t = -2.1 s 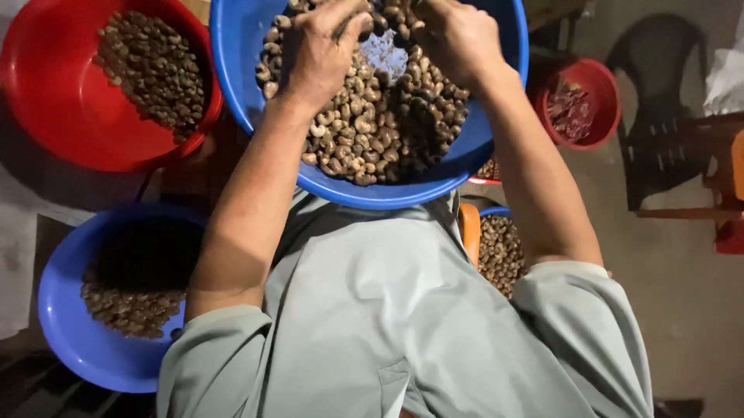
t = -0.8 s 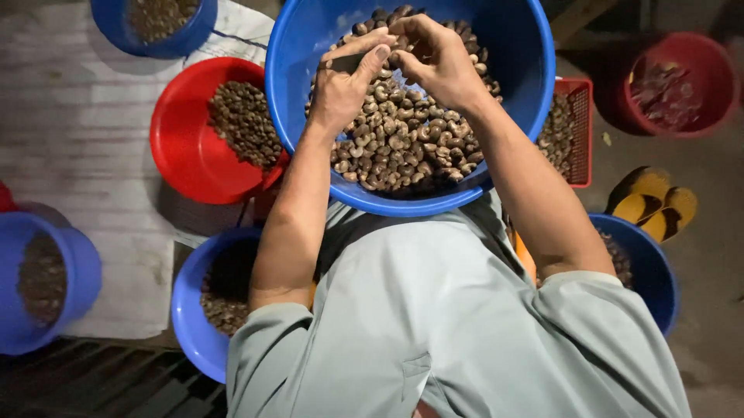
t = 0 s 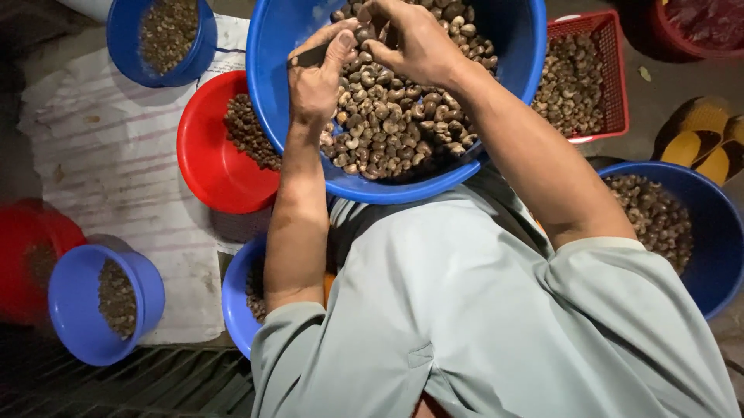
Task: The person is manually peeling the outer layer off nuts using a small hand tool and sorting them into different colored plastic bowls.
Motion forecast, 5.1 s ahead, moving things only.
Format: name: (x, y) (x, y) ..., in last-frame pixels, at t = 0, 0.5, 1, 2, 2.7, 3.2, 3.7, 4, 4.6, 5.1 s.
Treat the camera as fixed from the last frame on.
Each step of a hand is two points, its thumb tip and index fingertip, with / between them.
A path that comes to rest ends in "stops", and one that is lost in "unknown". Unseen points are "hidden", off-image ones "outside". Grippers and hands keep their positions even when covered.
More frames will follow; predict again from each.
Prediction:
small dark metal peeling knife: (312, 56) (312, 58) (311, 58) (314, 61) (310, 70) stops
left hand: (348, 38)/(353, 23) (350, 41)/(354, 27) (349, 43)/(352, 27) (354, 44)/(355, 28) (343, 48)/(345, 33) (336, 48)/(341, 36) (340, 47)/(344, 35) (343, 47)/(346, 33) stops
right hand: (372, 43)/(364, 18) (373, 47)/(366, 23) (373, 49)/(365, 26) (366, 50)/(368, 30) (365, 45)/(355, 37) (364, 47)/(355, 33) (361, 47)/(354, 31) (364, 47)/(361, 24) (366, 45)/(361, 20) (365, 47)/(357, 25)

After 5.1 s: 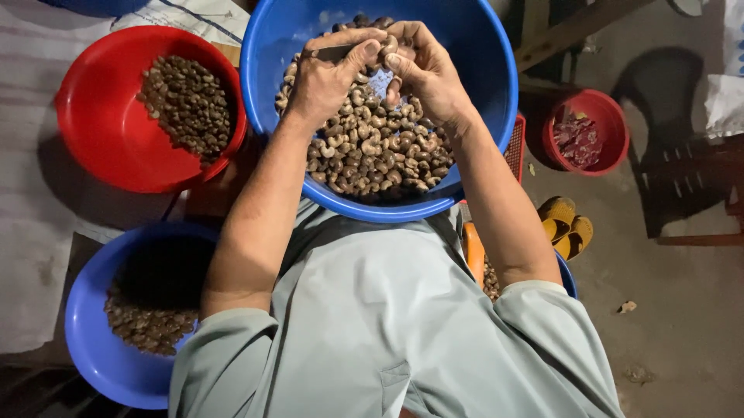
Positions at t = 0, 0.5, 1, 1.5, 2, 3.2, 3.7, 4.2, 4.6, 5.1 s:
right hand: (391, 58)/(386, 36) (437, 47)/(448, 21) (547, 162)/(544, 161) (494, 251)/(498, 255) (562, 202)/(568, 199) (389, 37)/(389, 33) (385, 40)/(370, 27) (385, 42)/(370, 24) (387, 43)/(374, 26) (397, 45)/(378, 30)

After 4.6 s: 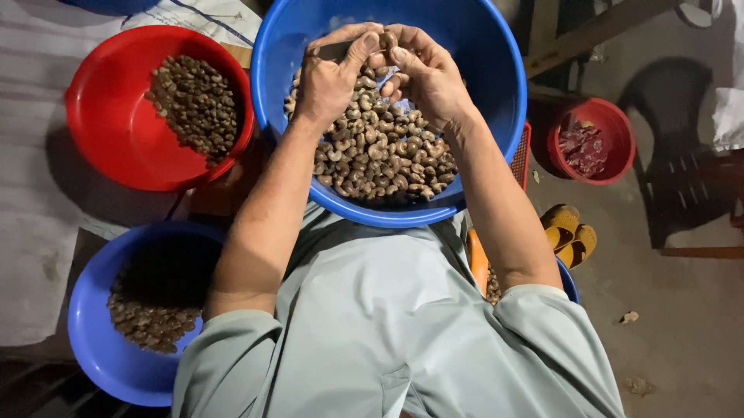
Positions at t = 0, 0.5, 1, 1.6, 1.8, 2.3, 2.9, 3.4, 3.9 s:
small dark metal peeling knife: (334, 51) (341, 53) (346, 57) stops
brown cashew nut: (388, 42) (393, 46) (391, 52) (391, 54) stops
left hand: (375, 41)/(378, 31) (382, 46)/(387, 33) (384, 49)/(389, 42) stops
right hand: (397, 51)/(384, 34) (406, 53)/(387, 37) (380, 61)/(383, 35) (379, 67)/(384, 45) (379, 69)/(387, 41) (376, 71)/(380, 46) (376, 72)/(387, 51) stops

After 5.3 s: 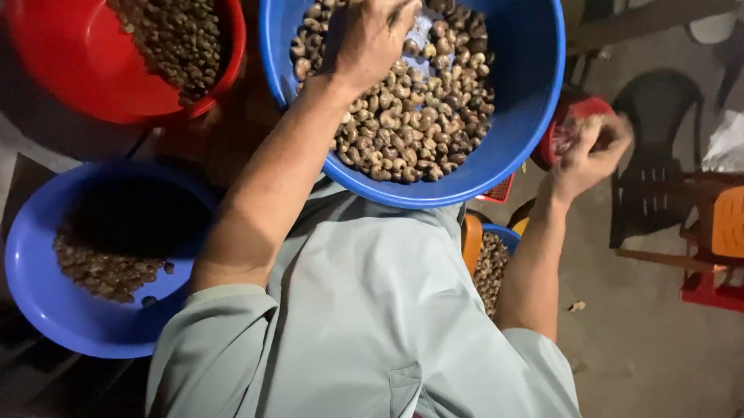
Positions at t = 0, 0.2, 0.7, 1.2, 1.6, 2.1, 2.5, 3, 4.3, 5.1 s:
small dark metal peeling knife: (394, 15) (392, 24) (384, 16) (392, 9) (396, 15) (397, 19) (391, 13) (387, 9) stops
brown cashew nut: hidden hidden hidden hidden hidden (421, 20) (434, 8) (433, 11) (434, 9) (431, 14)
left hand: (416, 2)/outside (417, 11)/(418, 3) (413, 2)/(391, 34) outside/(412, 14) (423, 2)/outside (424, 11)/(428, 3) (433, 7)/outside stops
right hand: (596, 120)/(596, 122) (522, 205)/(518, 207) (501, 246)/(505, 248) (570, 41)/(596, 24) (423, 49)/(415, 30) (419, 24)/(426, 14) (434, 15)/(427, 4) (433, 21)/outside (432, 23)/outside (427, 24)/outside

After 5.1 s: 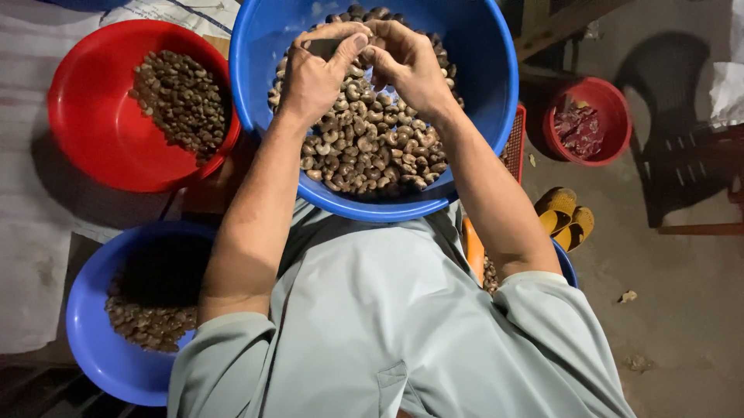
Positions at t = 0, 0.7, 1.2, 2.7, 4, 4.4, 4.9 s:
right hand: (364, 53)/(360, 30) (366, 51)/(356, 38) (369, 50)/(356, 34) (382, 33)/(358, 36) stops

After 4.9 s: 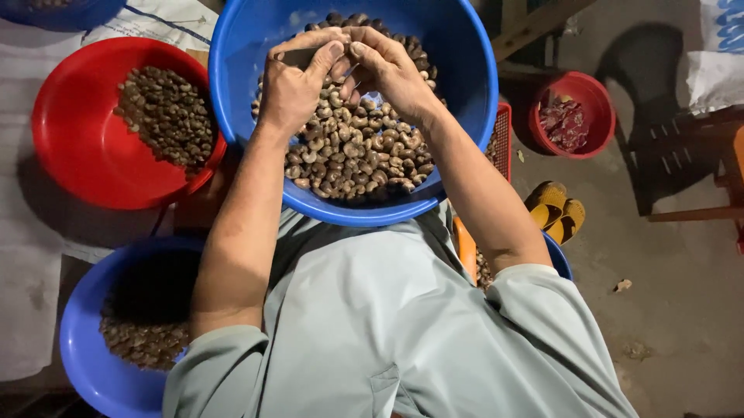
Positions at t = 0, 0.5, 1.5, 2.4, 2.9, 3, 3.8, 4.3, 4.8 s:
small dark metal peeling knife: (299, 57) (297, 56) (292, 55) (287, 51) (287, 50) (285, 49) (289, 50) (289, 50) (285, 43)
brown cashew nut: (348, 48) (346, 46) (334, 40) (333, 41) (332, 39) (330, 39) (334, 40) (331, 41) (326, 39)
left hand: (340, 48)/(346, 37) (341, 48)/(344, 40) (331, 40)/(334, 30) (329, 40)/(333, 39) (325, 40)/(328, 34) (326, 37)/(329, 34) (327, 38)/(334, 35) (322, 37)/(323, 31) (318, 36)/(326, 31)
right hand: (357, 45)/(335, 35) (357, 45)/(335, 38) (339, 36)/(321, 38) (340, 39)/(327, 49) (343, 41)/(328, 49) (344, 42)/(327, 48) (341, 41)/(324, 49) (341, 41)/(323, 46) (337, 40)/(320, 38)

